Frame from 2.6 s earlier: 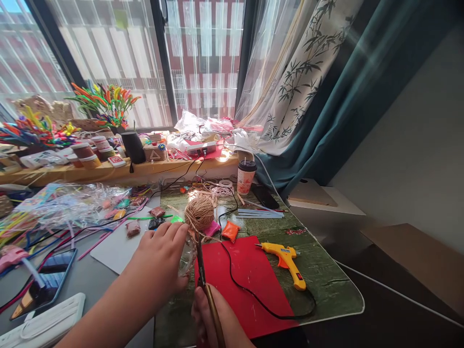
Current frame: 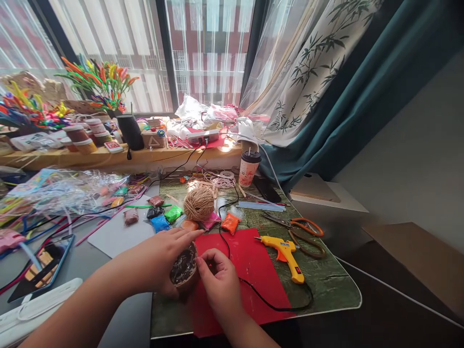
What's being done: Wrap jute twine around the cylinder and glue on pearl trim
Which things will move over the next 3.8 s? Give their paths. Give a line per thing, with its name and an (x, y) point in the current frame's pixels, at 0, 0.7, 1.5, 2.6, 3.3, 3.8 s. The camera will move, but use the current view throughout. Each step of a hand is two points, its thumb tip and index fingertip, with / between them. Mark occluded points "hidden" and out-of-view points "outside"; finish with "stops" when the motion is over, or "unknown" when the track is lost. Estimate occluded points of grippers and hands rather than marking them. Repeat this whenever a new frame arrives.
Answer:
jute-wrapped cylinder with pearl trim: (186, 269) (186, 268) (184, 251) (197, 229) (197, 232) (206, 235)
left hand: (173, 285)/(203, 235) (175, 286)/(204, 235) (168, 268)/(185, 216) (196, 251)/(172, 220) (198, 255)/(171, 227) (176, 230)/(181, 216)
right hand: (195, 256)/(198, 264) (204, 269)/(196, 254) (221, 267)/(227, 272) (221, 249)/(224, 251) (210, 247)/(204, 238) (215, 234)/(208, 227)

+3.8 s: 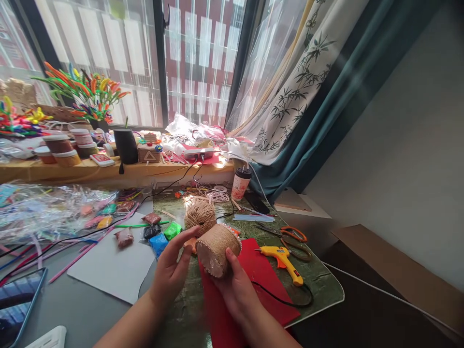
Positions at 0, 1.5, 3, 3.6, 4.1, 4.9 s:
jute-wrapped cylinder with pearl trim: (218, 249) (221, 247) (204, 245) (207, 244) (205, 246) (215, 261)
left hand: (190, 247)/(192, 232) (197, 241)/(197, 233) (198, 238)/(190, 232) (204, 239)/(195, 234) (200, 238)/(193, 232) (211, 265)/(212, 239)
right hand: (228, 247)/(215, 242) (228, 256)/(223, 239) (207, 293)/(226, 238) (215, 266)/(223, 234) (225, 261)/(220, 237) (226, 256)/(225, 243)

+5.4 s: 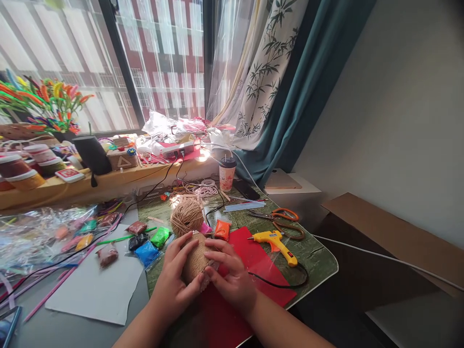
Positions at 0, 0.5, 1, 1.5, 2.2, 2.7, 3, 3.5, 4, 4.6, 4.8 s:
right hand: (208, 269)/(204, 255) (207, 266)/(207, 261) (211, 264)/(209, 259) (207, 268)/(209, 259) (209, 267)/(209, 233) (220, 254)/(209, 235) (221, 265)/(208, 234) (211, 285)/(209, 234) (212, 282)/(208, 238) (208, 288)/(208, 233) (208, 281)/(216, 233)

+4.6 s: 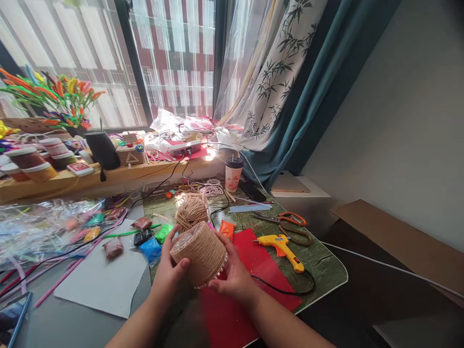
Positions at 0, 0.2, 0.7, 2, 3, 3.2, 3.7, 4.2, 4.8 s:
jute-wrapped cylinder with pearl trim: (199, 254) (202, 254) (206, 265) (206, 278) (203, 283) stops
left hand: (184, 255)/(177, 226) (183, 256)/(180, 227) (202, 296)/(197, 241) (207, 315)/(207, 246) (199, 282)/(207, 274) (201, 285)/(209, 280) (167, 249)/(173, 264) (189, 263)/(191, 262) (191, 266)/(190, 271)
right hand: (212, 288)/(213, 232) (212, 282)/(221, 233) (216, 287)/(227, 234) (209, 249)/(205, 254) (200, 286)/(204, 293) (194, 285)/(198, 295) (282, 247)/(285, 242) (217, 281)/(206, 273) (188, 268)/(184, 274)

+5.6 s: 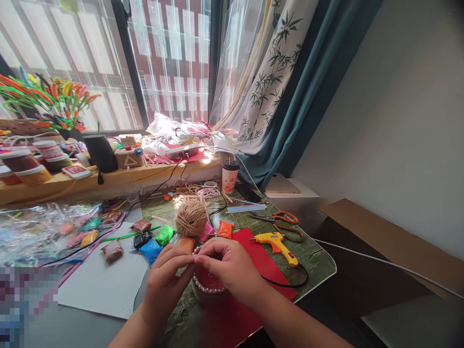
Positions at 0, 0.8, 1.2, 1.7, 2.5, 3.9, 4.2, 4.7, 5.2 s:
left hand: (195, 261)/(199, 261) (193, 254)/(191, 255) (188, 250)/(184, 249) (189, 252)/(185, 253) (192, 255)/(193, 255) (188, 247)/(184, 246) (190, 249)/(186, 247) (195, 259)/(195, 260) (194, 253)/(197, 252)
right hand: (192, 257)/(196, 262) (207, 260)/(212, 263) (212, 255)/(216, 252) (201, 258)/(200, 244) (196, 253)/(204, 252) (224, 250)/(227, 256) (221, 248)/(219, 238) (196, 261)/(194, 261) (216, 245)/(223, 242)

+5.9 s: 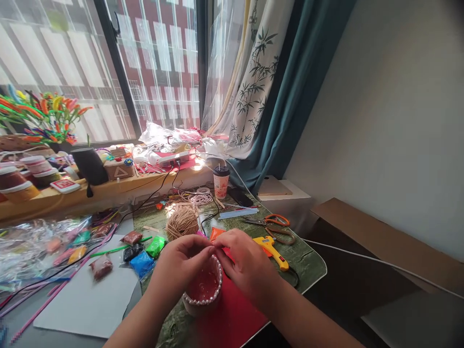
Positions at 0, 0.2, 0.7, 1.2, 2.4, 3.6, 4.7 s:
yellow hot glue gun: (270, 248) (270, 248) (270, 248) (266, 245) (223, 263) stops
left hand: (215, 250)/(214, 251) (212, 248)/(210, 250) (204, 258)/(201, 259) (199, 243)/(197, 245) stops
right hand: (218, 250)/(212, 253) (212, 249)/(205, 251) (209, 264)/(207, 262) (275, 258)/(274, 248) (216, 275)/(211, 260) (217, 275)/(209, 258) (218, 276)/(211, 264)

